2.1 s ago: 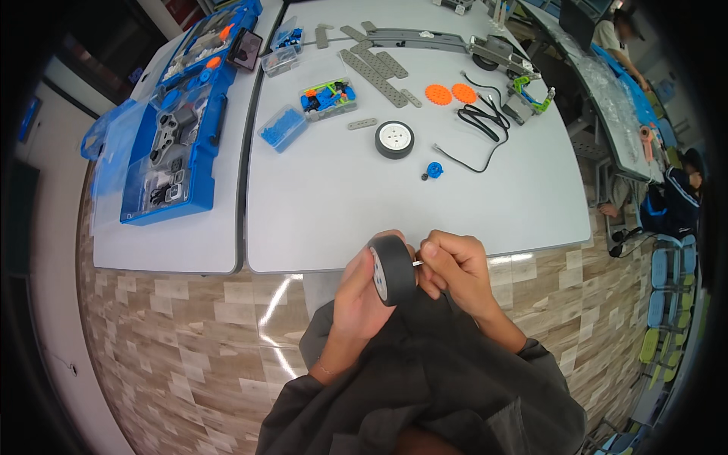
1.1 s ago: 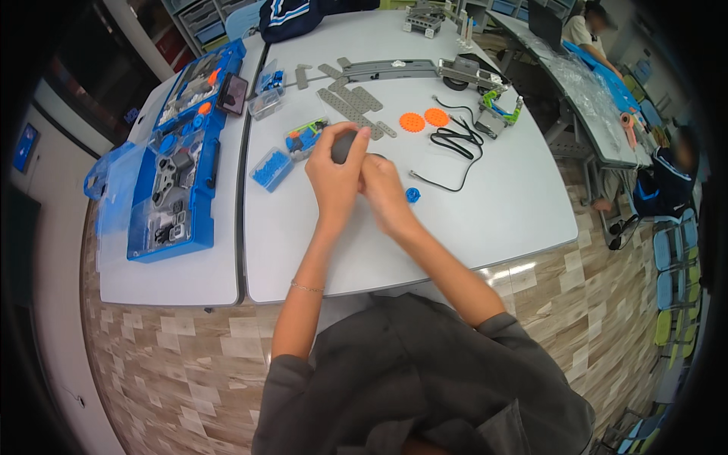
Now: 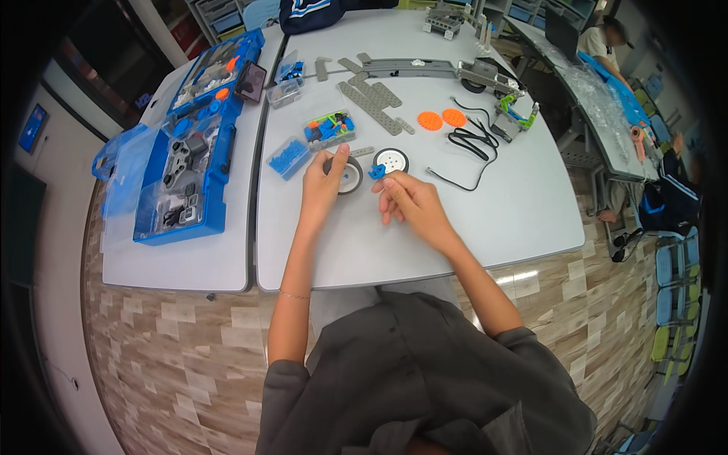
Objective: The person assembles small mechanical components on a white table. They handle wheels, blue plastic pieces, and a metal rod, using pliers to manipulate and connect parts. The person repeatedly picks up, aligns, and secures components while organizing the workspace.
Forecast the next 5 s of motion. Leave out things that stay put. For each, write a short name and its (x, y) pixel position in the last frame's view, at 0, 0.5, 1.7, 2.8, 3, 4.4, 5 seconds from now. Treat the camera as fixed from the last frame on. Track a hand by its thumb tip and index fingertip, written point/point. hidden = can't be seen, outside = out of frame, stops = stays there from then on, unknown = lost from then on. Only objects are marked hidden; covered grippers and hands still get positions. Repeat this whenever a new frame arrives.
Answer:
white wheel with black tire: (344, 174) (348, 176) (353, 184) (351, 225) (349, 228) (340, 212) (335, 187)
blue hub on metal rod: (378, 173) (415, 151) (424, 170) stops
blue-handled gray pliers: hidden hidden hidden hidden hidden (399, 212) (367, 198)
left hand: (342, 144)/(344, 165) (344, 149)/(340, 169) (354, 159)/(344, 176) (203, 85)/(201, 82) (211, 89)/(207, 87) (358, 242)/(341, 200) (333, 209)/(337, 165)
right hand: (387, 180)/(381, 195) (426, 154)/(426, 144) (361, 187)/(367, 183) (358, 224)/(363, 220) (359, 228)/(362, 223) (392, 212)/(375, 213) (374, 211)/(361, 171)

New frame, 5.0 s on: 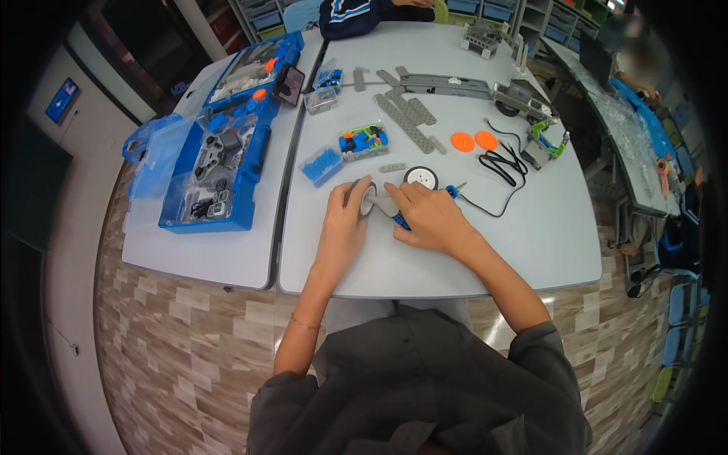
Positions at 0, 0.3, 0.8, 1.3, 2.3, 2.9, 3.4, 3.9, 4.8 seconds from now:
blue-handled gray pliers: (395, 213) (396, 216) (393, 213) (394, 215) (444, 163) (368, 158) (363, 163) (377, 183) (458, 154)
small blue pin: hidden hidden hidden hidden (414, 150) (337, 151) hidden hidden (374, 185)
left hand: (360, 220)/(369, 177) (363, 222)/(375, 180) (367, 223)/(371, 182) (363, 230)/(370, 193) (372, 225)/(351, 186) (325, 174)/(319, 158) (316, 176)/(316, 158) (341, 201)/(333, 178) (366, 187)/(366, 182)
right hand: (400, 226)/(391, 186) (399, 226)/(396, 191) (397, 216)/(397, 188) (381, 222)/(413, 215) (431, 166)/(452, 177) (355, 165)/(379, 166) (349, 169)/(375, 174) (371, 194)/(394, 175) (444, 161)/(458, 149)

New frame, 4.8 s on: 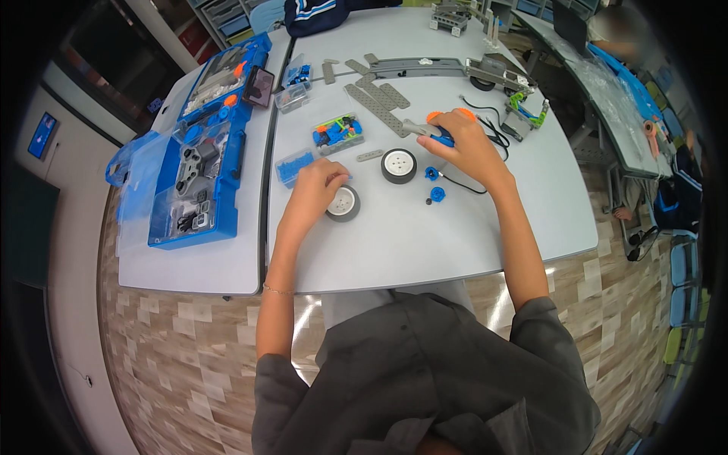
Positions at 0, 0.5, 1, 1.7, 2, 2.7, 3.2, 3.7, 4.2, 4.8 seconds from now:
blue-handled gray pliers: (433, 134) (449, 174) (447, 179) (459, 172) (476, 169) stops
small blue pin: (350, 176) (372, 185) (372, 185) (372, 185) (372, 185) (372, 185) (372, 185) hidden hidden hidden
left hand: (344, 179)/(345, 174) (356, 179)/(356, 168) (387, 204)/(386, 189) (296, 215)/(285, 200) (309, 181)/(284, 156) (306, 176)/(286, 154) (313, 180)/(275, 143) (313, 183)/(282, 145) (312, 191)/(284, 156) (342, 228)/(322, 195)
right hand: (420, 143)/(434, 129) (443, 191)/(449, 176) (443, 189)/(450, 172) (452, 163)/(460, 145) (326, 172)/(320, 163) (307, 168)/(304, 162) (292, 128)/(291, 122) (385, 185)/(387, 181) (308, 158)/(310, 152) (435, 190)/(436, 173)

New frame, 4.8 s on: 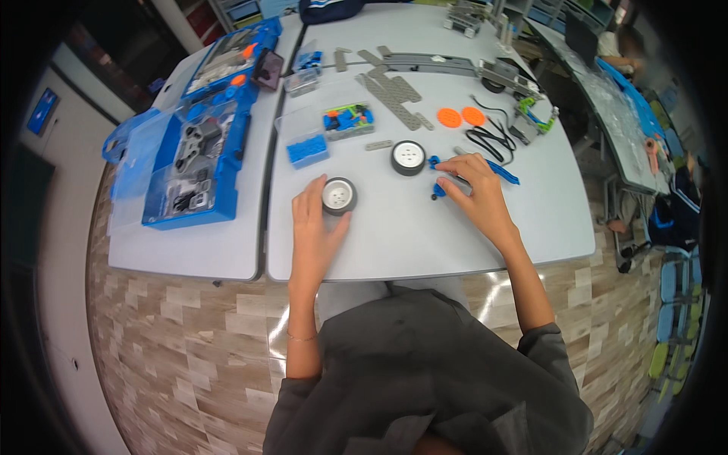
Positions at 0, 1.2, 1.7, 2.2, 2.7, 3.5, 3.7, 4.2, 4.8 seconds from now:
white wheel with black tire: (338, 196) (209, 130) hidden hidden hidden hidden hidden hidden hidden
white wheel with black tire: (408, 157) (408, 157) (408, 157) (409, 157) (349, 160) (220, 140) hidden hidden hidden
blue-handled gray pliers: (486, 166) (486, 166) (486, 166) (486, 166) (479, 172) (480, 171) (480, 172) (488, 167) (507, 161)
left hand: (346, 217)/(328, 181) (218, 139)/(215, 151) (313, 160)/(309, 137) (416, 170)/(408, 131) (350, 168)/(348, 131) (228, 131)/(227, 128) (228, 135)/(227, 139) (232, 118)/(224, 110) (435, 177)/(438, 162)
right hand: (443, 185)/(445, 168) (425, 179)/(422, 159) (416, 173)/(411, 166) (460, 183)/(461, 167) (479, 187)/(489, 160) (480, 188)/(491, 162) (480, 188)/(490, 162) (487, 180)/(501, 155) (501, 177)/(515, 154)

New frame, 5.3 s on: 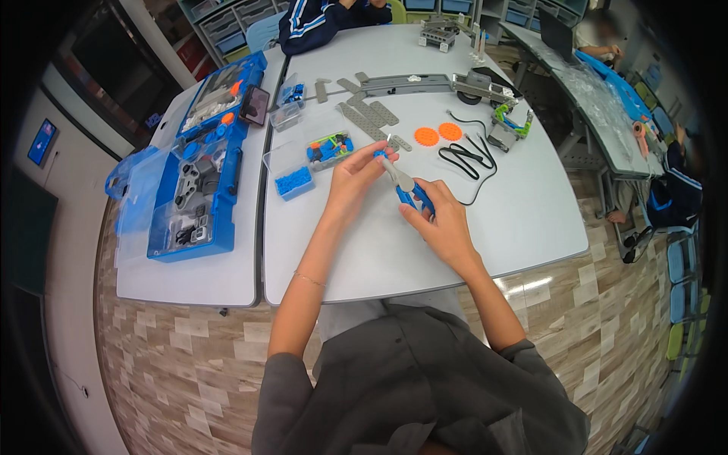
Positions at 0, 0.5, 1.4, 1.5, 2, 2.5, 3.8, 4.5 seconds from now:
blue hub on metal rod: (382, 154) (385, 157) (371, 154) (372, 155) (348, 218) (344, 224) (318, 240) (315, 239)
blue-handled gray pliers: (408, 189) (409, 190) (406, 188) (406, 190) (381, 249) (379, 264) (332, 172) (318, 155)
left hand: (381, 157)/(385, 143) (379, 158)/(389, 146) (383, 150)/(395, 159) (383, 152)/(392, 161) (334, 212)/(363, 220) (327, 217)/(357, 227) (317, 231)/(333, 243) (320, 231)/(334, 243)
right hand: (403, 212)/(416, 186) (402, 209)/(424, 179) (404, 206)/(420, 181) (400, 206)/(417, 186) (386, 254)/(382, 274) (391, 254)/(386, 278) (332, 187)/(346, 167) (331, 151)/(312, 143)

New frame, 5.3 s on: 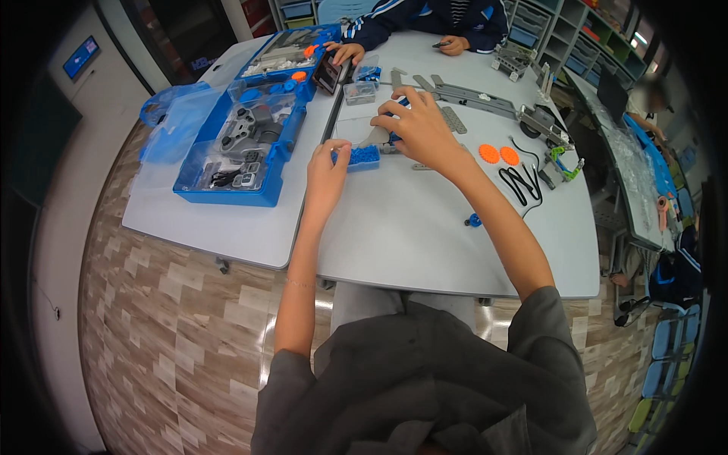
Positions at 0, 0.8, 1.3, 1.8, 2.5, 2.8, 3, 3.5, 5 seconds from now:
blue hub on metal rod: (334, 155) (340, 151) (411, 131) (412, 146) (408, 148) (395, 150) (340, 143) (323, 151) (330, 160)
blue-handled gray pliers: (384, 131) (424, 168) (460, 153) (448, 163) (432, 172) (421, 194) (409, 231) (388, 157) (434, 181)
small blue pin: hidden hidden hidden hidden hidden hidden (384, 180) (359, 148) hidden
left hand: (345, 145)/(349, 150) (358, 146)/(350, 135) (403, 111)/(432, 120) (408, 129)/(431, 136) (408, 129)/(416, 149) (394, 126)/(395, 149) (333, 118)/(331, 136) (315, 132)/(329, 151) (349, 153)/(357, 151)
right hand: (396, 138)/(378, 126) (425, 187)/(418, 153) (455, 166)/(461, 141) (445, 175)/(458, 149) (424, 180)/(438, 189) (429, 170)/(411, 203) (420, 203)/(402, 244) (383, 169)/(401, 159) (426, 197)/(436, 170)

